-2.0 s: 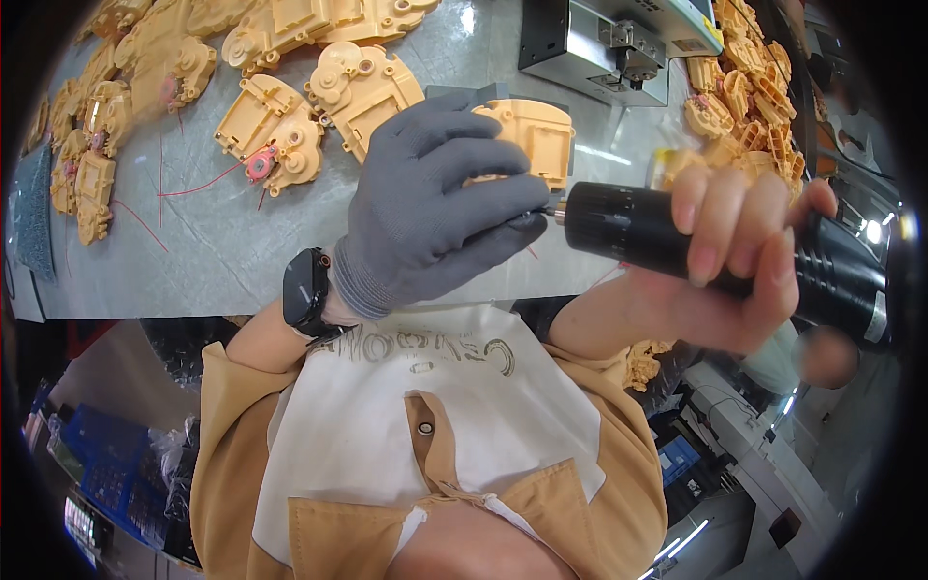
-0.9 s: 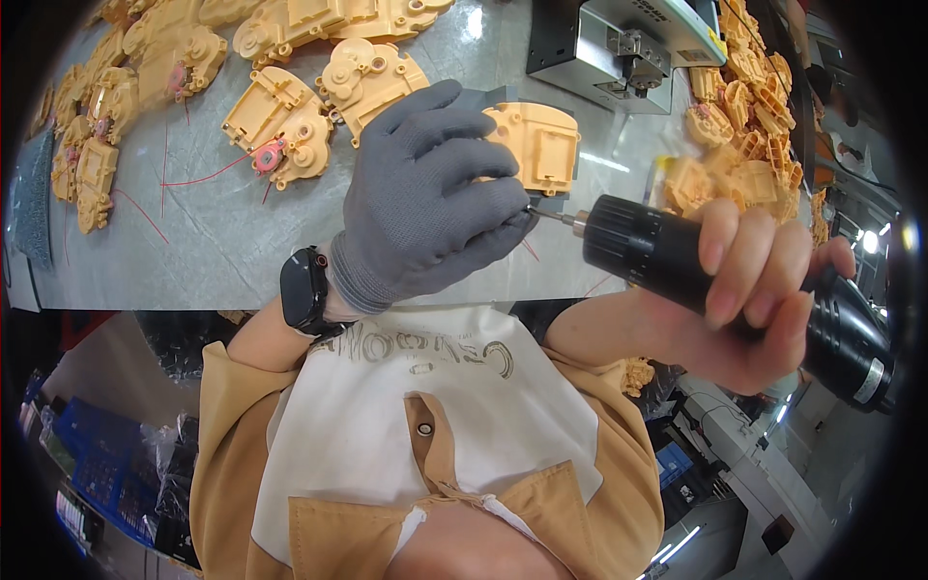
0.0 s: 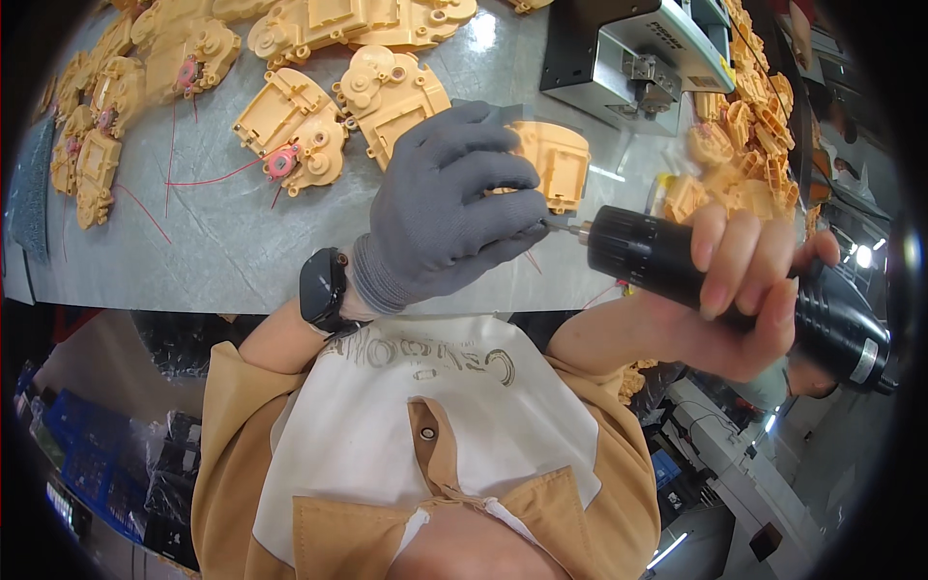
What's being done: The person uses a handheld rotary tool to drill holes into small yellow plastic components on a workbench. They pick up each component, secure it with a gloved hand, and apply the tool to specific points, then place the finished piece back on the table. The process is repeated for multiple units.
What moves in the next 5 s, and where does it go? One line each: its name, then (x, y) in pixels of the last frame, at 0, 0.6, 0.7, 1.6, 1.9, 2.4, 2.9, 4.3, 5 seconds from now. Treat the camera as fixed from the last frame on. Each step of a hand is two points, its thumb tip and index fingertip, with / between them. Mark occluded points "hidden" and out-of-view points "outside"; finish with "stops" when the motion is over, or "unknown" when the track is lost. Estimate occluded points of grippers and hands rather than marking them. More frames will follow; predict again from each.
black electric screwdriver: (740, 284) (739, 198) (734, 197) (712, 122) (761, 279) (782, 133) (695, 298) (633, 249) (790, 169)
yellow plastic gearbox housing: (536, 165) (530, 168) (532, 168) (526, 169) (542, 167) (539, 171) (545, 167) (552, 175) (545, 167)
left hand: (518, 230)/(544, 209) (521, 209)/(520, 126) (513, 204)/(517, 128) (506, 209)/(485, 85) (541, 203)/(543, 116) (515, 214)/(539, 134) (507, 208)/(548, 132) (524, 210)/(552, 135) (516, 205)/(548, 131)
right hand: (787, 317)/(832, 244) (735, 151)/(757, 103) (715, 137)/(744, 97) (615, 60)/(683, 45) (789, 268)/(777, 260) (741, 80)/(784, 80) (685, 274)/(783, 234) (597, 260)/(702, 197) (788, 124)/(818, 126)

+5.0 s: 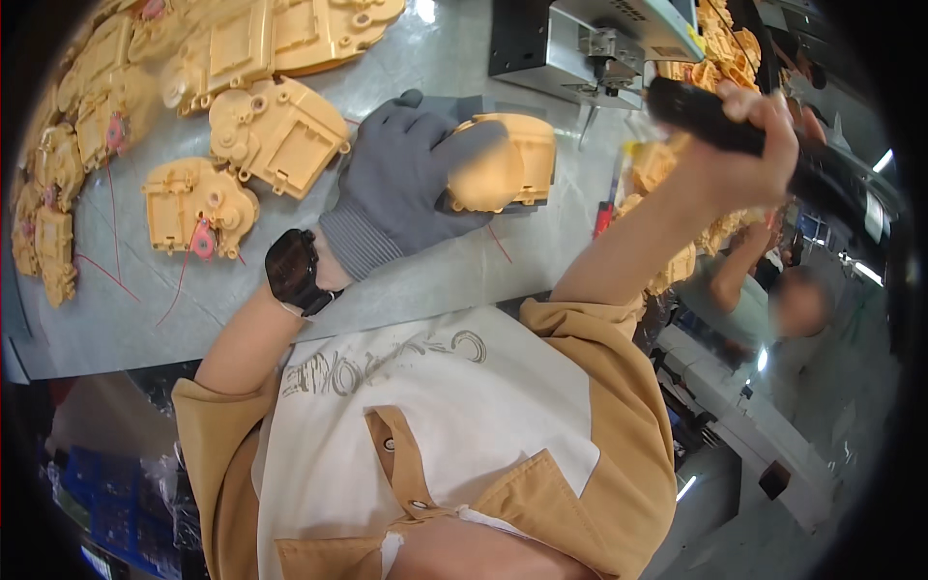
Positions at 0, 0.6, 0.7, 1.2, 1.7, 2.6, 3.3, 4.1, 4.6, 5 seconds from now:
black electric screwdriver: (768, 148) (759, 210) (768, 150) (739, 267) (703, 264) (710, 308) (684, 301) (663, 286) (651, 265) (637, 257)
yellow plastic gearbox housing: (500, 162) (495, 162) (493, 161) (495, 161) (494, 159) (333, 334) hidden hidden hidden hidden
yellow plastic gearbox housing with pink wheel: (200, 207) (200, 207) (200, 207) (200, 207) (200, 207) (200, 207) (145, 220) (508, 172) (506, 189) (488, 188)
left hand: (475, 203)/(500, 125) (470, 206)/(488, 123) (471, 207)/(491, 124) (463, 206)/(487, 123) (467, 207)/(485, 121) (324, 386)/(269, 269) (165, 221)/(136, 209) (501, 174)/(460, 151) (470, 181)/(434, 148) (436, 181)/(411, 140)
right hand: (768, 102)/(800, 102) (767, 164)/(807, 159) (766, 89)/(809, 99) (729, 247)/(790, 194) (655, 212)/(724, 188) (731, 302)/(759, 280) (699, 292)/(720, 266) (670, 269)/(690, 249) (654, 237)/(676, 231) (625, 222)/(656, 210)

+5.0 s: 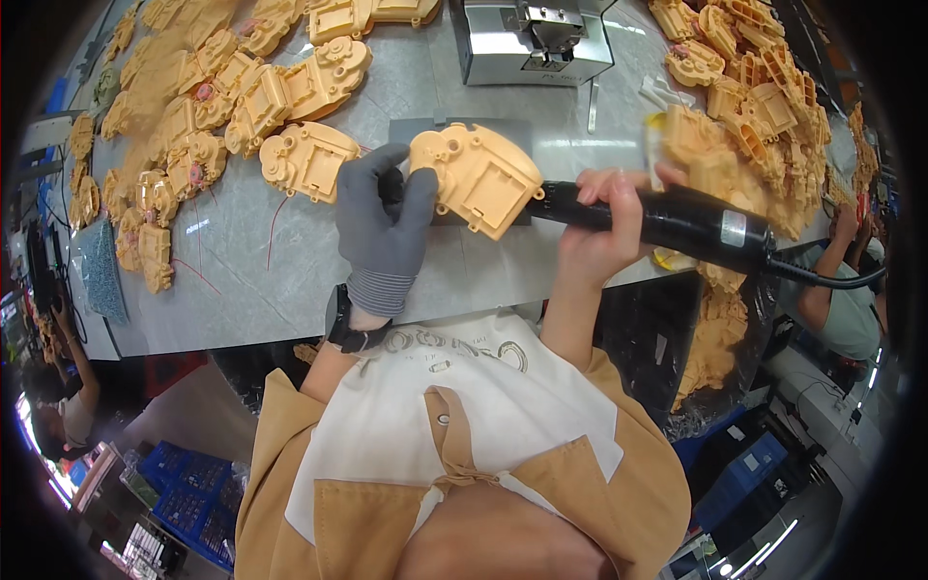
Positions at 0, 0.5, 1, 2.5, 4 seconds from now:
black electric screwdriver: (652, 220) (652, 216) (693, 225) (709, 42) (649, 119)
yellow plastic gearbox housing with pink wheel: (474, 177) (500, 158) (455, 152) stops
left hand: (426, 179)/(398, 150) (480, 193)/(513, 105) (485, 195)/(506, 88) (473, 202)/(450, 135) (477, 197)/(448, 130)
right hand: (621, 180)/(665, 163) (620, 180)/(659, 160) (687, 189)/(735, 156) outside (569, 94)/(624, 17)

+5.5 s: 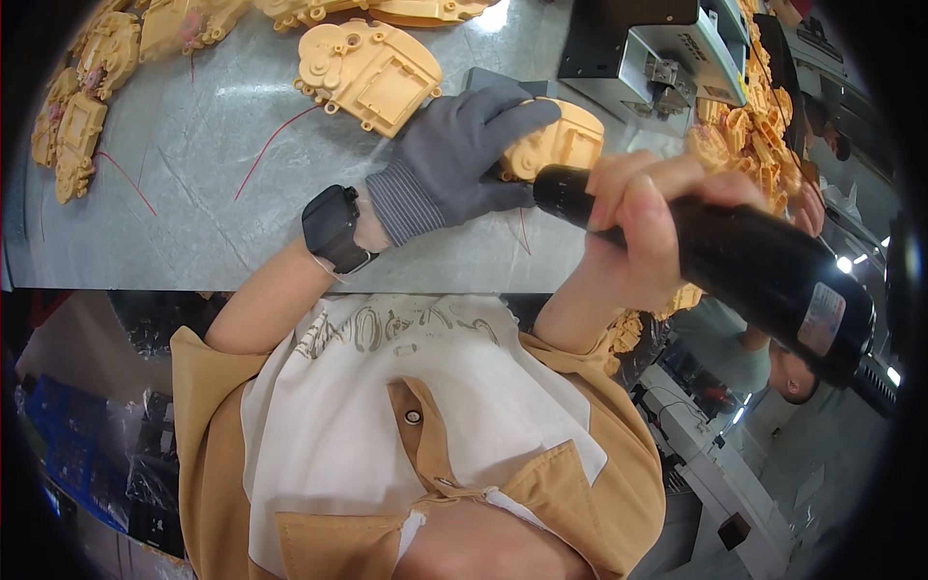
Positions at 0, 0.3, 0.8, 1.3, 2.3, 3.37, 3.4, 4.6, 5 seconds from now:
black electric screwdriver: (708, 249) (699, 258) (790, 152) (787, 152) (762, 226) (765, 330) (764, 330) (764, 232) (752, 187)
left hand: (520, 190)/(546, 108) (519, 185)/(548, 110) (533, 192)/(548, 108) (535, 180)/(545, 103) (542, 187)/(566, 104) (587, 265)/(572, 240) (577, 276)/(563, 243) (551, 218)/(554, 96) (529, 190)/(549, 93)
right hand: (639, 187)/(732, 175) (598, 208)/(711, 186) (764, 90)/(798, 103) (765, 92)/(796, 107) (772, 213)/(834, 170) (812, 401)/(851, 362) (812, 399)/(851, 357) (789, 205)/(825, 173) (738, 124)/(776, 110)

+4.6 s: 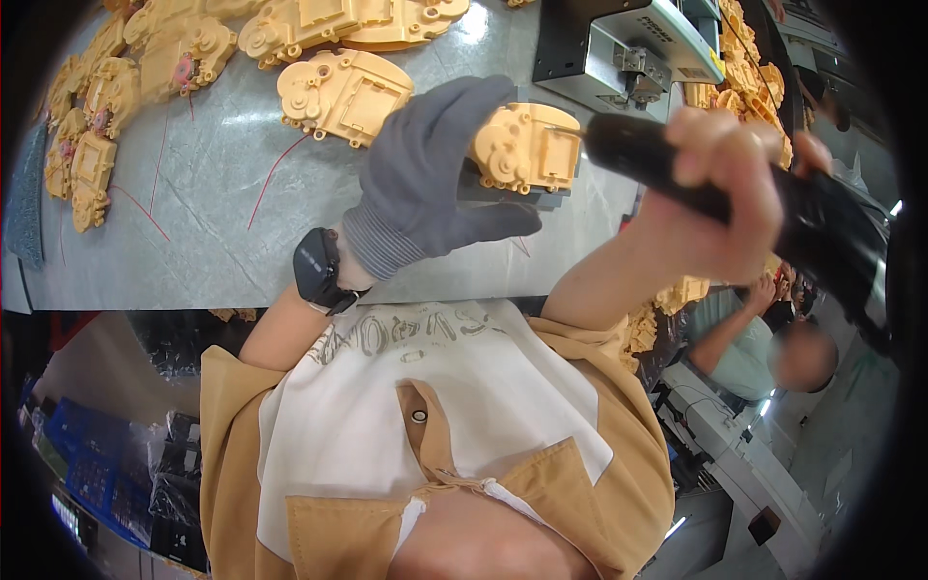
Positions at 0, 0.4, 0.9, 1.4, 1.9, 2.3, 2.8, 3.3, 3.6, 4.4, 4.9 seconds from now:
black electric screwdriver: (740, 200) (722, 156) (700, 107) (692, 129) (726, 324) (712, 248) (710, 232) (708, 284) (698, 304) (733, 304) (775, 127)
yellow plastic gearbox housing with pink wheel: (526, 146) (526, 146) (525, 143) (527, 146) (509, 44) (191, 253) (166, 360) hidden hidden hidden hidden
yellow plastic gearbox housing with red wires: (344, 96) (344, 96) (344, 96) (344, 96) (344, 96) (344, 96) (344, 96) (340, 96) (362, 136) (565, 157) (509, 137)
left hand: (530, 216)/(513, 99) (512, 193)/(514, 96) (514, 191)/(512, 100) (502, 166)/(500, 96) (454, 33)/(490, 33) (196, 273)/(125, 259) (169, 375)/(147, 385) (320, 128)/(392, 74) (350, 175)/(387, 100) (565, 202)/(629, 139) (492, 186)/(497, 85)
right hand: (760, 166)/(799, 126) (693, 91)/(737, 71) (638, 50)/(701, 32) (631, 74)/(698, 54) (754, 328)/(781, 307) (731, 235)/(749, 206) (730, 217)/(740, 195) (728, 275)/(747, 244) (708, 290)/(733, 265) (748, 297)/(778, 271) (748, 68)/(776, 75)

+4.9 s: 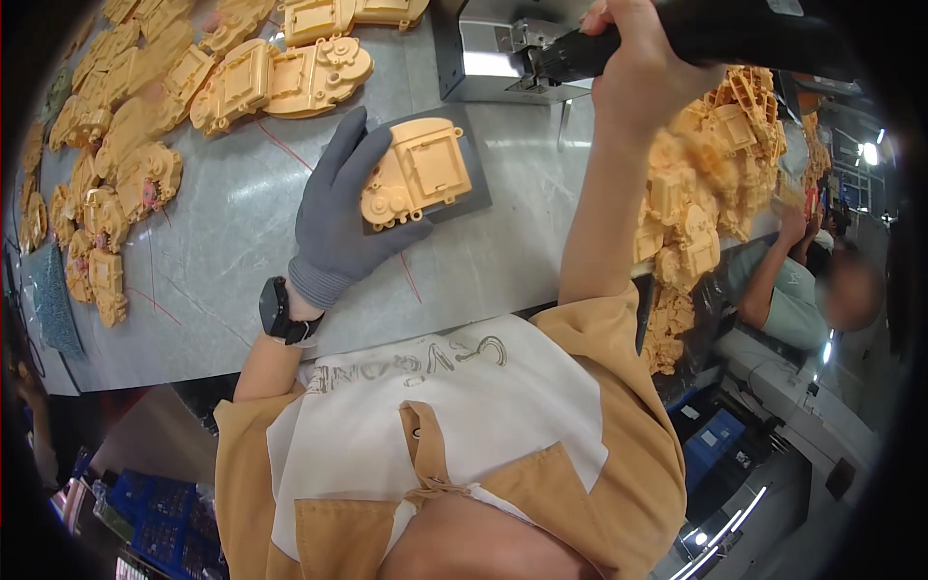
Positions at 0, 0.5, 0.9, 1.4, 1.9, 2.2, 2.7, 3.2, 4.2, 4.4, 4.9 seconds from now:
black electric screwdriver: (696, 35) (647, 220) (620, 193) (580, 179) (683, 15) (601, 262) (516, 257) (542, 234) (519, 245) (525, 241) (489, 239)
left hand: (425, 220)/(386, 126) (410, 224)/(404, 142) stops
right hand: outside (603, 184)/(688, 110) (538, 154)/(630, 91) (497, 158)/(534, 79) outside (556, 238)/(682, 144) (490, 237)/(548, 146) (496, 215)/(578, 118) (457, 217)/(562, 110) (464, 209)/(559, 105) (397, 218)/(485, 139)

